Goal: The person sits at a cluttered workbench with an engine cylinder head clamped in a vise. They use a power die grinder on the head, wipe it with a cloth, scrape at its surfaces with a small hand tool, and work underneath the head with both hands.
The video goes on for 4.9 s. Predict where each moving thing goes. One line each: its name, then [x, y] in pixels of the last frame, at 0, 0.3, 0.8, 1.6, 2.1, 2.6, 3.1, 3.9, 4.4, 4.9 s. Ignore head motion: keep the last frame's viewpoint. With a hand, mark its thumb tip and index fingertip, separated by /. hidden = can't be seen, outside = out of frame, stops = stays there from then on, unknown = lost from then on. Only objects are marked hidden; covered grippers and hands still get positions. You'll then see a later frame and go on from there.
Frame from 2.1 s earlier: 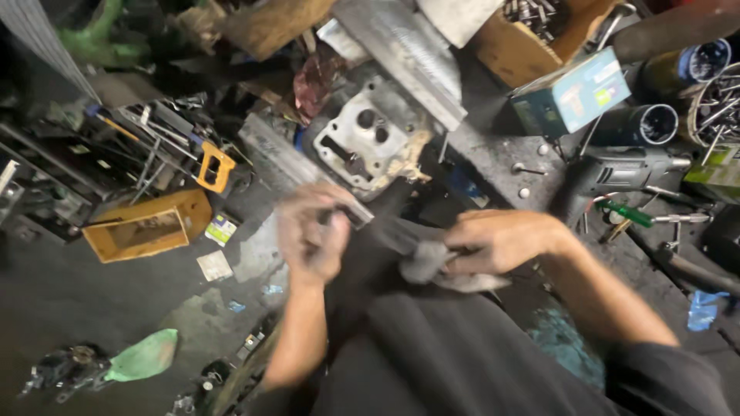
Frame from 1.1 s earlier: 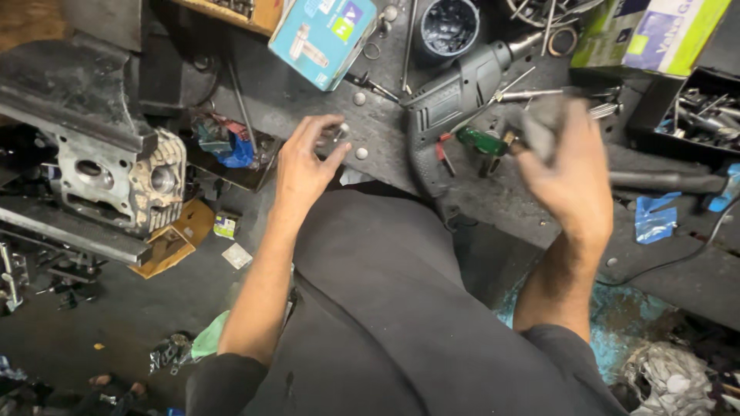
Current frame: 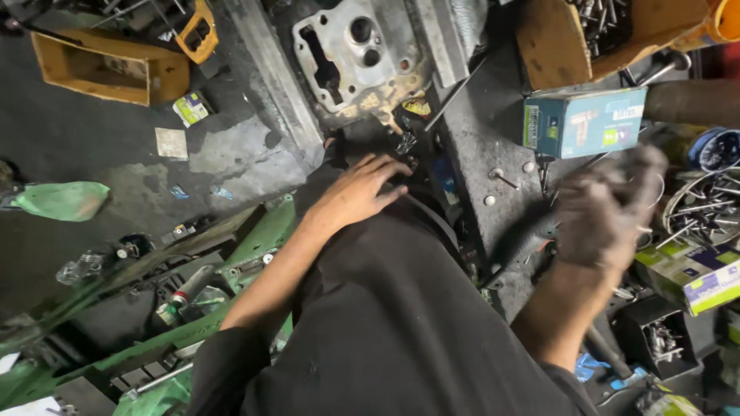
steel engine valve: hidden [456, 194] [425, 48] [415, 56] hidden hidden hidden [417, 36] hidden hidden
left hand: [404, 193]/[406, 174] [393, 189]/[395, 171] [387, 189]/[389, 171] [381, 157]/[383, 123] [398, 121]/[401, 94] [407, 111]/[414, 96] [406, 115]/[408, 83] [411, 117]/[409, 79] [411, 116]/[411, 84] [411, 117]/[410, 86]
right hand: [599, 190]/[642, 162] [461, 230]/[475, 149] [442, 63]/[454, 57] [457, 80]/[428, 41] [453, 89]/[416, 47] [457, 87]/[417, 33] [411, 79]/[417, 43] [438, 51]/[422, 26] [453, 72]/[420, 14] [430, 54]/[412, 16]

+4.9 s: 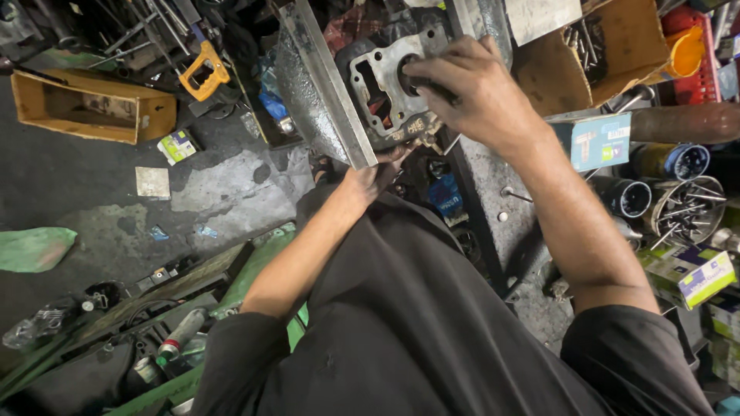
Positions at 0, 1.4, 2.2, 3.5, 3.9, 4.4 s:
left hand: [401, 154]/[397, 127] [396, 149]/[401, 116] [401, 149]/[393, 105] [403, 167]/[412, 150] [404, 214]/[421, 198] [542, 258]/[543, 247]
right hand: [425, 100]/[410, 69] [438, 114]/[416, 84] [412, 122]/[395, 76] [621, 58]/[631, 46] [534, 225]/[524, 222] [557, 310]/[546, 308]

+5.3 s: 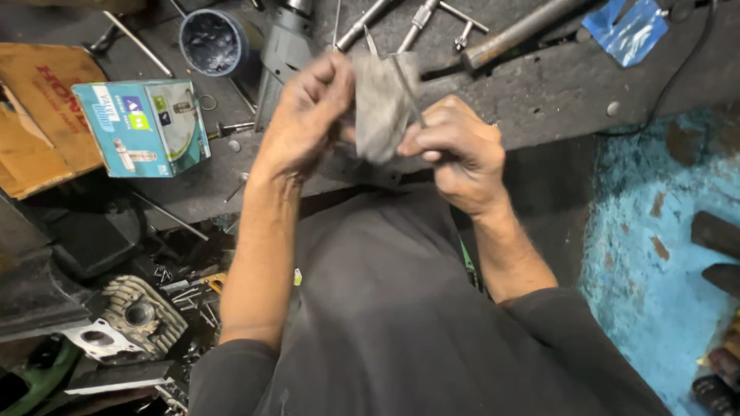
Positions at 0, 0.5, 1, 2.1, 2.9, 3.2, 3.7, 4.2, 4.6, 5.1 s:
grey cloth rag: [382, 104] [385, 80] [430, 81] [420, 62] stops
steel engine valve: [409, 95] [426, 123] [443, 152] [301, 232] [265, 277] [216, 290] [172, 321] [150, 331] [159, 325] [169, 313]
left hand: [358, 84]/[352, 88] [394, 105]/[358, 71] [439, 87]/[414, 52] [291, 245]/[283, 234] [267, 271]/[254, 269] [218, 291]/[210, 277] [173, 320]/[166, 332] [153, 331]/[152, 345] [166, 333]/[159, 340] [184, 322]/[152, 323]
right hand: [428, 148]/[421, 144] [427, 133]/[403, 126] [486, 177]/[493, 177] [420, 229]/[388, 208] outside [257, 99]/[211, 63] [286, 257]/[184, 212] [261, 313]/[196, 212] [276, 289]/[215, 205] [270, 54]/[234, 4]

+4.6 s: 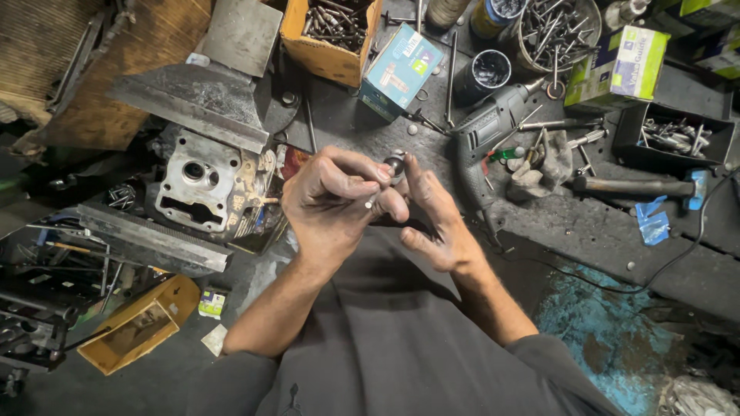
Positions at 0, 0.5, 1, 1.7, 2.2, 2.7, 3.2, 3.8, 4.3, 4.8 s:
steel engine valve: [385, 183] [358, 189] [332, 210] [281, 237] [278, 241] [253, 178] [298, 139] [263, 157] [210, 184] hidden
left hand: [385, 191]/[363, 195] [367, 201]/[325, 189] [335, 212]/[304, 212] [304, 231]/[287, 240] [287, 286]/[290, 294] [202, 245]/[190, 253] [306, 244]/[274, 186] [308, 285]/[304, 273] [300, 268]/[287, 293] [301, 269]/[292, 284]
right hand: [399, 235]/[412, 153] [473, 110]/[483, 78] [456, 109]/[470, 88] [388, 226]/[340, 197] [293, 214]/[316, 191] [278, 181]/[271, 164] [321, 138]/[331, 112] [280, 153]/[280, 127] [230, 173]/[219, 161] [236, 179]/[206, 176]

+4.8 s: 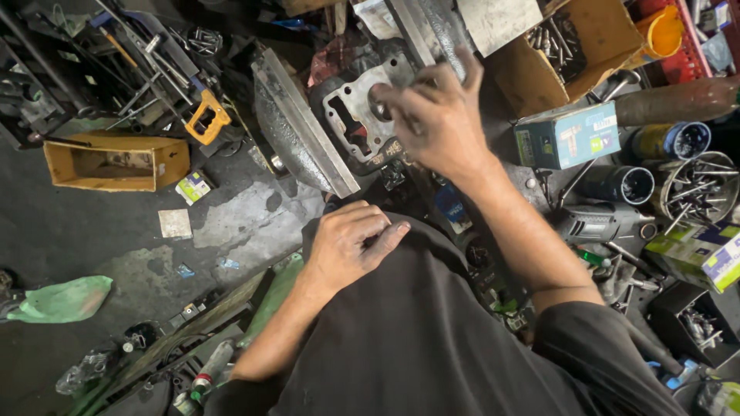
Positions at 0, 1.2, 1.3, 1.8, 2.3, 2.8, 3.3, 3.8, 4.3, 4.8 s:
thin metal rod: [455, 141] [455, 141] [455, 141] [470, 172] hidden hidden hidden hidden hidden hidden
left hand: [405, 226]/[386, 233] [397, 199]/[384, 204] [393, 181]/[380, 170] [391, 171]/[387, 115] [385, 169]/[382, 118] [379, 170]/[375, 121] [370, 166]/[365, 122] [374, 167]/[361, 147] [373, 172]/[368, 118] [375, 172]/[371, 116]
right hand: [393, 111]/[379, 90] [454, 152]/[444, 128] [455, 164]/[450, 141] [450, 160]/[444, 147] [394, 150]/[388, 146] [378, 155]/[372, 144] [357, 152]/[349, 141] [364, 151]/[358, 144] [357, 162]/[349, 153] [356, 157]/[355, 138]

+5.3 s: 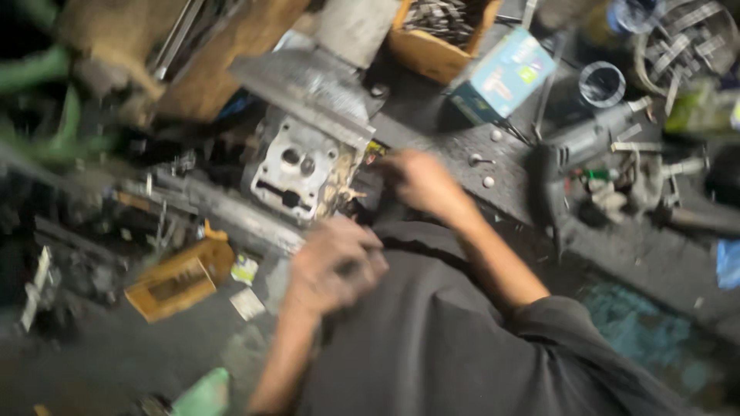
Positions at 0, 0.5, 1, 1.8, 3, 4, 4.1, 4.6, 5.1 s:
steel engine valve: [308, 166] [308, 166] [308, 166] [308, 166] [308, 166] [308, 166] [308, 166] [314, 152] [315, 160]
plastic bottle with green cap: [575, 14] [603, 17] [416, 189] [425, 193] outside outside stops
left hand: [370, 254]/[361, 252] [365, 179]/[368, 163] [368, 192]/[369, 177] [381, 198]/[385, 185] [339, 173]/[334, 164] [340, 158]/[334, 150] [350, 159]/[345, 153] [363, 150]/[366, 156] [365, 167]/[365, 160]
right hand: [408, 165]/[392, 149] outside [425, 199]/[446, 155] [439, 220]/[476, 182] outside [407, 191]/[402, 175] [405, 182]/[400, 168] [379, 147]/[369, 151] [360, 149]/[342, 157]

